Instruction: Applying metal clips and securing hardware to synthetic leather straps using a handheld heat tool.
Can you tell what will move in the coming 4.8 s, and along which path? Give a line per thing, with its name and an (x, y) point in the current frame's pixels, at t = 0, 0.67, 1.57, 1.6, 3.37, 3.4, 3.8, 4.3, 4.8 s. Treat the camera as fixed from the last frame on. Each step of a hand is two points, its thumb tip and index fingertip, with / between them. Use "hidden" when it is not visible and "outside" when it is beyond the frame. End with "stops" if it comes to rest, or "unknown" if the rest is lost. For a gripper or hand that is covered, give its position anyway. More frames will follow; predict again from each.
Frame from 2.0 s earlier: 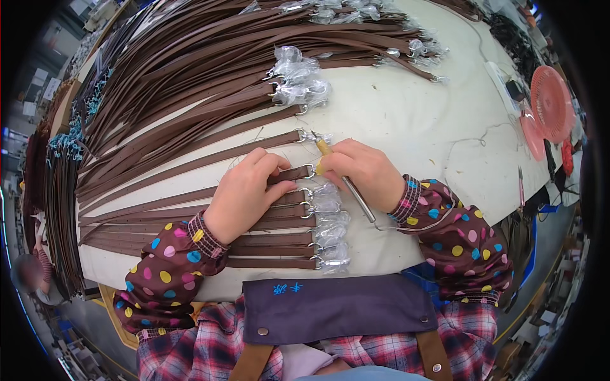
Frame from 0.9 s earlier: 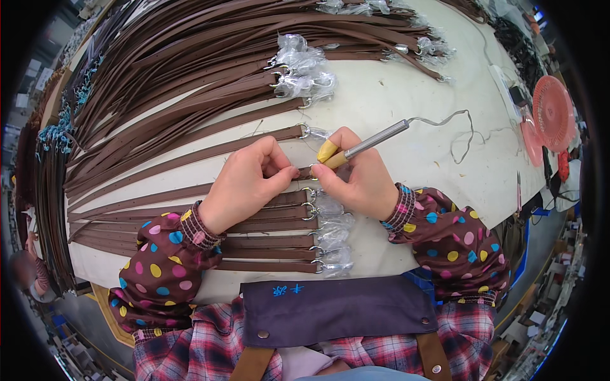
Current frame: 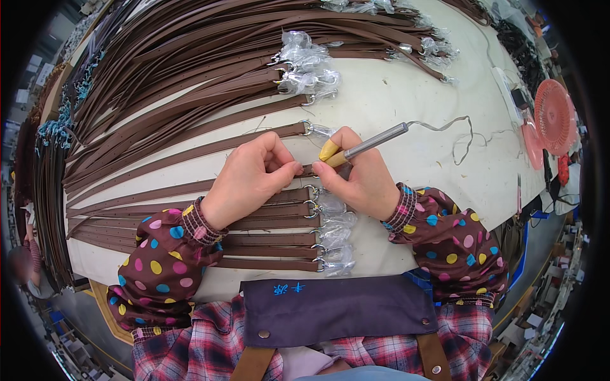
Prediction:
handheld heat tool: (363, 147) (361, 146) (358, 143) (357, 143) (356, 168) (356, 167) (381, 150) (367, 147) (362, 146)
right hand: (315, 168)/(329, 153) (313, 169)/(328, 154) (312, 161)/(328, 147) (312, 162)/(328, 147) (331, 157)/(327, 144) (332, 154)/(327, 141) (334, 155)/(326, 139) (317, 163)/(330, 151) (315, 163)/(329, 150)

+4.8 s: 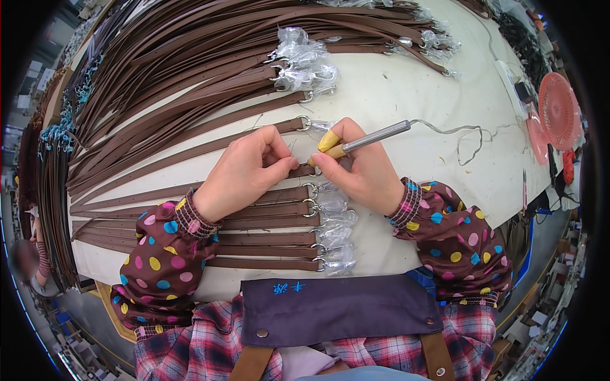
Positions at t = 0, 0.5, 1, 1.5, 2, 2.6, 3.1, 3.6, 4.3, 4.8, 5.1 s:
handheld heat tool: (362, 142) (360, 142) (363, 145) (360, 145) (357, 171) (359, 166) (368, 169) (358, 159) (376, 131) (360, 128) (357, 129)
brown strap with metal clip: (184, 190) (184, 190) (184, 189) (184, 190) (186, 189) (179, 189) (167, 212) (264, 197) stops
brown strap with metal clip: (192, 153) (192, 153) (192, 153) (192, 153) (192, 153) (192, 153) (192, 153) (183, 178) (186, 176) stops
left hand: (293, 163)/(280, 161) (293, 162)/(281, 161) (293, 165)/(282, 162) (293, 165)/(282, 162) (291, 174)/(284, 154) (296, 168)/(291, 163) (279, 199)/(281, 188) (278, 166)/(275, 152) (293, 152)/(280, 149) stops
right hand: (314, 160)/(328, 147) (315, 159)/(327, 148) (316, 165)/(328, 154) (313, 166)/(327, 153) (331, 164)/(331, 154) (325, 164)/(329, 152) (332, 168)/(333, 155) (333, 156)/(332, 141) (329, 139)/(324, 127) (312, 144)/(325, 136) (310, 145)/(326, 136)

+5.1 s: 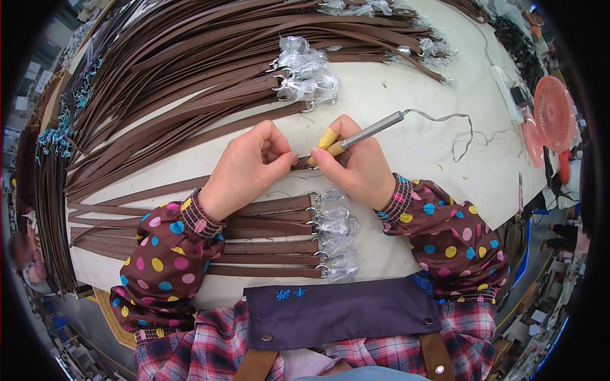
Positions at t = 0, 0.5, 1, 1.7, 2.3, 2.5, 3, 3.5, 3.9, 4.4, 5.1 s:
handheld heat tool: (358, 138) (357, 138) (355, 139) (358, 133) (357, 133) (357, 133) (350, 169) (358, 165) (377, 136) (374, 134) (362, 142)

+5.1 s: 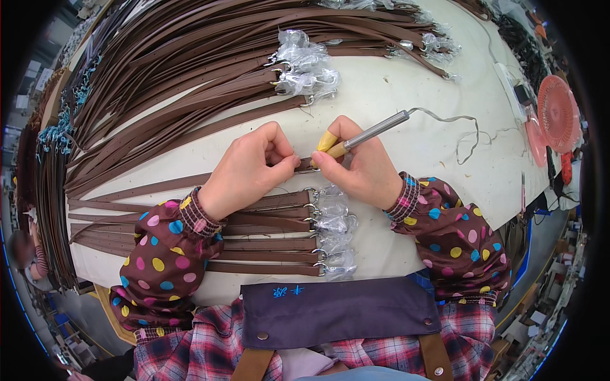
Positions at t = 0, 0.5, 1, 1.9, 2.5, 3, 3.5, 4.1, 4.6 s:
handheld heat tool: (362, 137) (360, 139) (362, 136) (357, 135) (354, 164) (351, 162) (359, 180) (355, 159) (355, 163)
brown strap with metal clip: (191, 181) (190, 181) (190, 180) (191, 180) (189, 181) (177, 187) (262, 199) stops
brown strap with metal clip: (200, 133) (200, 133) (200, 133) (200, 133) (200, 133) (200, 133) (200, 133) (181, 193) (186, 179)
right hand: (314, 159)/(328, 147) (313, 160)/(327, 146) (314, 157)/(329, 145) (312, 153)/(328, 140) (330, 157)/(328, 141) (324, 163)/(320, 145) (329, 177)/(326, 164) (334, 157)/(331, 139) (333, 159)/(326, 143)

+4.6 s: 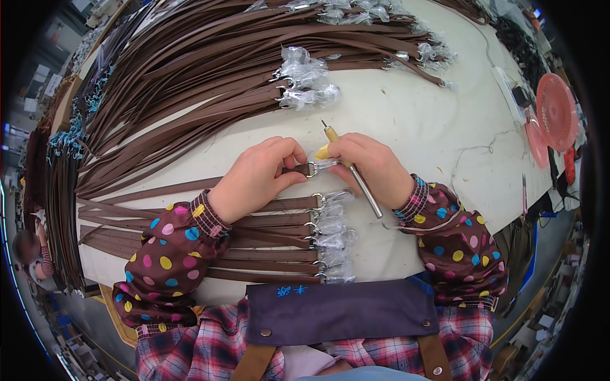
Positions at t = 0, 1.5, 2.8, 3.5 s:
handheld heat tool: (355, 170) (353, 167) (352, 147) (353, 148)
left hand: (301, 178)/(299, 161) (299, 171)/(289, 165) (295, 165)/(285, 165) (296, 165)/(285, 165)
right hand: (335, 168)/(327, 153) (317, 157)/(311, 139) (310, 168)/(322, 154) (310, 168)/(322, 154)

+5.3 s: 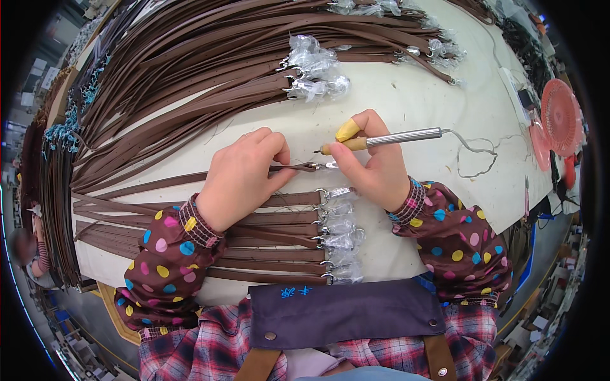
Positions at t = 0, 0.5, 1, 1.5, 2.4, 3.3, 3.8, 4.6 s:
handheld heat tool: (380, 141) (378, 138) (367, 147) (365, 147) (384, 143) (365, 142) (368, 140) (401, 160)
left hand: (292, 173)/(281, 158) (303, 178)/(298, 163) (303, 168)/(293, 163) (304, 168)/(294, 163) (308, 167)/(304, 158) (299, 147)/(295, 151) (295, 140)/(293, 146) (290, 168)/(293, 144)
right hand: (329, 149)/(342, 135) (332, 154)/(340, 144) (324, 166)/(333, 155) (322, 166)/(333, 156) (333, 154)/(346, 143) (321, 160)/(332, 146) (323, 156)/(333, 144) (358, 148)/(361, 136)

